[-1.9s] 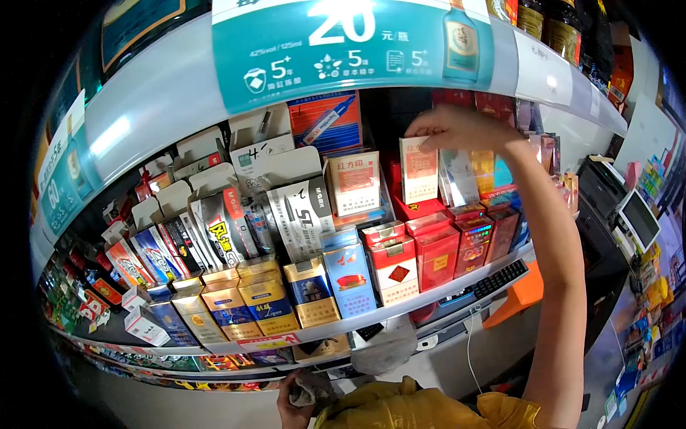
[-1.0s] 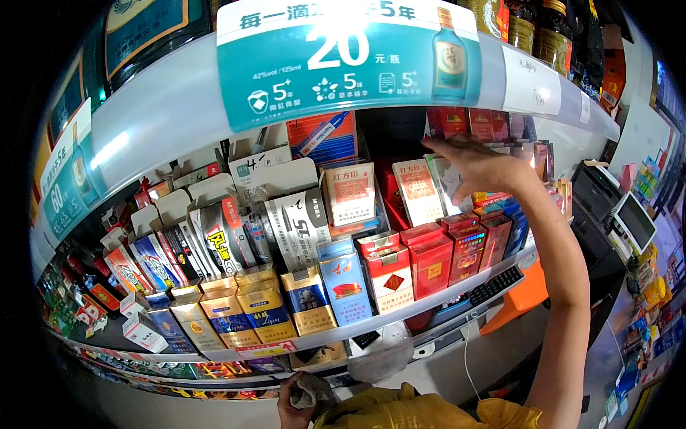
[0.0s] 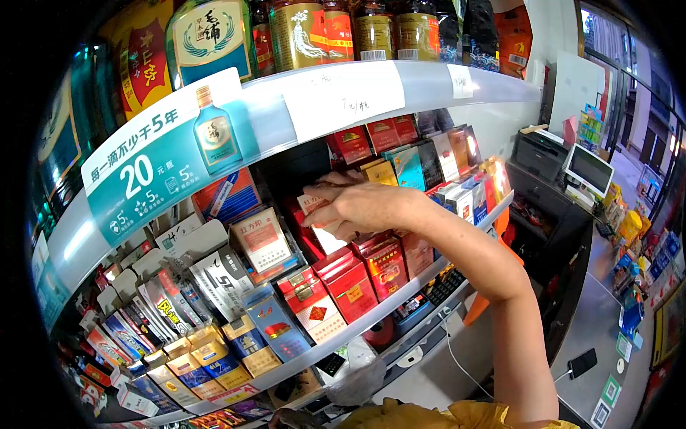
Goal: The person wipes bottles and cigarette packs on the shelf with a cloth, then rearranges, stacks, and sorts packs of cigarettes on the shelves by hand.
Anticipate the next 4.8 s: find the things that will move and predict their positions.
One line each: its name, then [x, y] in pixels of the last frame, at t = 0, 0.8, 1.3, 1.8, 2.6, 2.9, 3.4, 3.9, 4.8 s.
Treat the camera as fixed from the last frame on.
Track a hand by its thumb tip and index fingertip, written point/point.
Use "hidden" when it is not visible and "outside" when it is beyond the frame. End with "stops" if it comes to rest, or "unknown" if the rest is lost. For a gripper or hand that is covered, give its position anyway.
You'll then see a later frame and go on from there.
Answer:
left hand: outside/[280, 417] outside/[279, 419] [286, 423]/[276, 412] outside/[280, 419] [294, 421]/[281, 412] [294, 419]/[281, 409] [281, 420]/[276, 413] [297, 425]/[278, 410] [294, 426]/[275, 408]
right hand: [340, 235]/[307, 223] [337, 218]/[310, 222] [335, 217]/[311, 184] [326, 226]/[308, 181] [468, 136]/[456, 126] [467, 133]/[460, 126] [462, 129]/[451, 115] [457, 134]/[446, 125] [308, 179]/[302, 174]

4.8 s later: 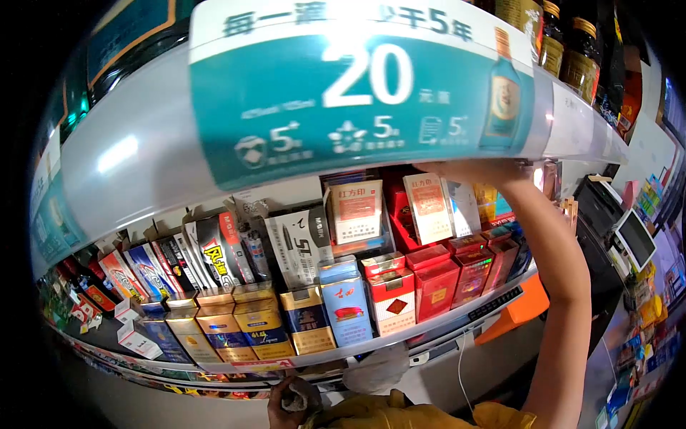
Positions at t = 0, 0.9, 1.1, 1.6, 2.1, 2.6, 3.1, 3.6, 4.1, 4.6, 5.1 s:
stack of cream and red cigarette packs: [356, 211] [358, 213] [358, 214] [412, 146] [418, 143] [421, 143] [422, 145] [412, 144] stops
right hand: [426, 164]/[419, 155] [366, 195]/[359, 176] [362, 201]/[354, 180] [420, 132]/[419, 98] [431, 122]/[435, 89] [443, 102]/[453, 70] [442, 97]/[452, 65] [438, 101]/[447, 69] [433, 107]/[441, 74] [427, 119]/[429, 83] [417, 128]/[410, 105]

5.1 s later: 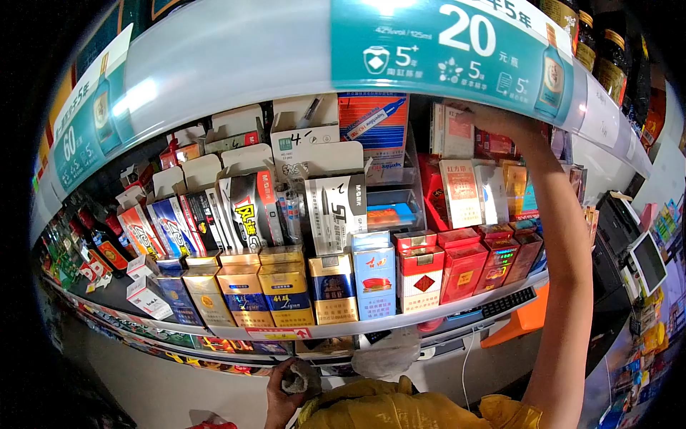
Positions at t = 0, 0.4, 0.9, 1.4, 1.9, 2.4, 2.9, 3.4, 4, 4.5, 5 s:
stack of cream and red cigarette packs: [453, 130] [453, 129] [445, 135] [449, 137] [453, 139] [459, 136] [455, 139] [459, 132] [490, 140] [481, 150] [414, 178]
grey cloth: [300, 376] [300, 377] [301, 379] [299, 380] [297, 381] [303, 380] [301, 382] [303, 384] [313, 385] [318, 383] [312, 387]
left hand: [310, 387]/[293, 360] [308, 387]/[293, 361] [308, 389]/[293, 363] [308, 390]/[292, 364] [306, 393]/[290, 365] [312, 389]/[297, 363] [312, 393]/[295, 366] [312, 395]/[297, 367] [320, 396]/[308, 370] [329, 393]/[315, 365] [320, 399]/[307, 372]
right hand: [456, 115]/[451, 93] [454, 117]/[445, 100] [440, 142]/[424, 133] [448, 152]/[440, 149] [448, 129]/[427, 124] [505, 130]/[482, 115] [455, 134]/[436, 126] [453, 104]/[459, 70] [504, 155]/[506, 125] [500, 163]/[494, 124] [424, 173]/[412, 137]

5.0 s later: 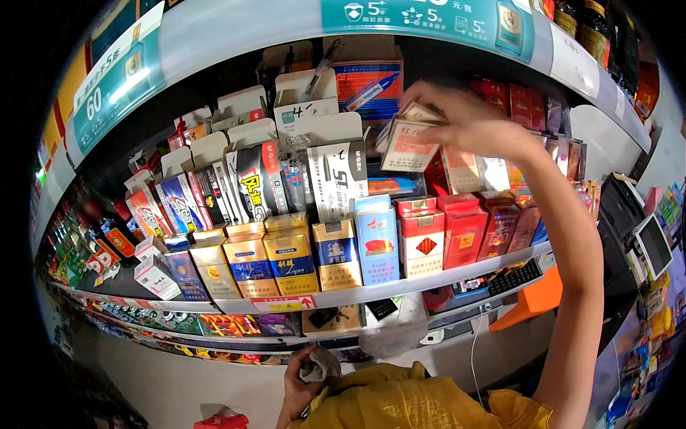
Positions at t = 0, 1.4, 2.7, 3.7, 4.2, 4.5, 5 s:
stack of cream and red cigarette packs: [409, 142] [398, 139] [537, 117] [534, 303] [389, 357] [349, 368] [338, 365]
grey cloth: [318, 365] [314, 365] [329, 362] [355, 359] [360, 345] [329, 346] [306, 357]
left hand: [327, 377]/[314, 349] [324, 376]/[309, 349] [338, 370]/[325, 348] [358, 368]/[354, 347] [363, 360]/[355, 332] [328, 358]/[332, 339] [302, 363]/[303, 343]
right hand: [419, 136]/[405, 104] [404, 133]/[397, 109] [552, 120]/[555, 96] [558, 299]/[552, 277] [396, 354]/[417, 320] [344, 375]/[376, 339] [355, 347]/[333, 339]

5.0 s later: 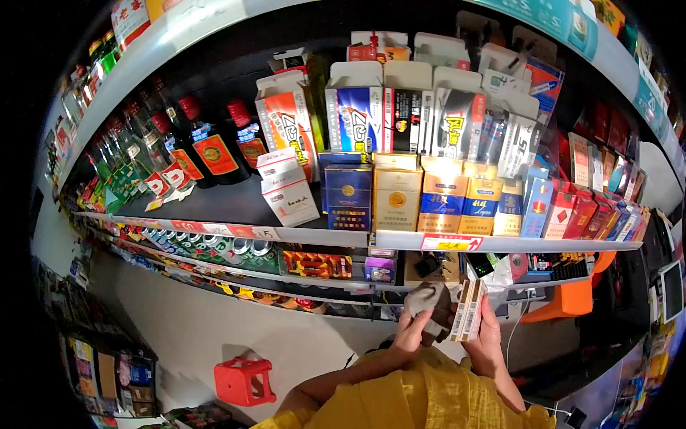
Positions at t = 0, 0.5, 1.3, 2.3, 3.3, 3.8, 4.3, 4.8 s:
stack of cream and red cigarette packs: [467, 311] [470, 326] [482, 342] [478, 344] [477, 342] [525, 338] [577, 327] [612, 315]
grey cloth: [429, 302] [449, 293] [460, 311] [450, 310] [454, 308] [507, 304] [562, 299] [586, 300]
white cigarette packs with red stripe: [287, 190] [287, 190] [289, 191] [306, 197] [308, 194] [318, 191] stops
left hand: [426, 309]/[426, 289] [427, 324]/[417, 276] [299, 207]/[260, 148] [309, 222]/[305, 167] [311, 225]/[307, 179] [369, 319]/[352, 285] [548, 331]/[560, 277] [580, 302]/[583, 281]
right hand: [488, 294]/[467, 285] [471, 304]/[457, 296] [489, 321]/[466, 309] [484, 325]/[465, 309] [479, 325]/[467, 309] [540, 333]/[511, 293] [590, 321]/[562, 288] [620, 312]/[603, 288]

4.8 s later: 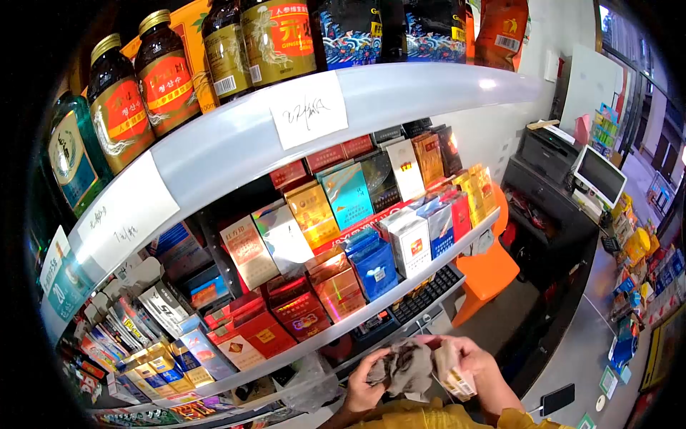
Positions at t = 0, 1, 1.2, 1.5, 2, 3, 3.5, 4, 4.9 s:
stack of cream and red cigarette packs: [453, 371] [409, 354] [379, 367] [380, 370] [378, 378] [366, 280] [384, 335] [389, 374] [379, 373]
grey cloth: [403, 368] [369, 388] [365, 394] [356, 393] [353, 395] [346, 399] [342, 403] [361, 399] hidden
left hand: [393, 375]/[385, 350] [370, 400]/[373, 370] [381, 402]/[375, 371] [380, 398]/[377, 378] [374, 403]/[370, 385] [361, 405]/[357, 385] [356, 402]/[353, 392] [381, 409]/[380, 387] [375, 395]/[376, 378]
right hand: [464, 366]/[426, 339] [430, 340]/[414, 305] [388, 362]/[385, 326] [384, 367]/[386, 331] [397, 372]/[392, 353] [399, 305]/[421, 252] [410, 349]/[419, 308] [410, 371]/[411, 353] [417, 314]/[421, 288]

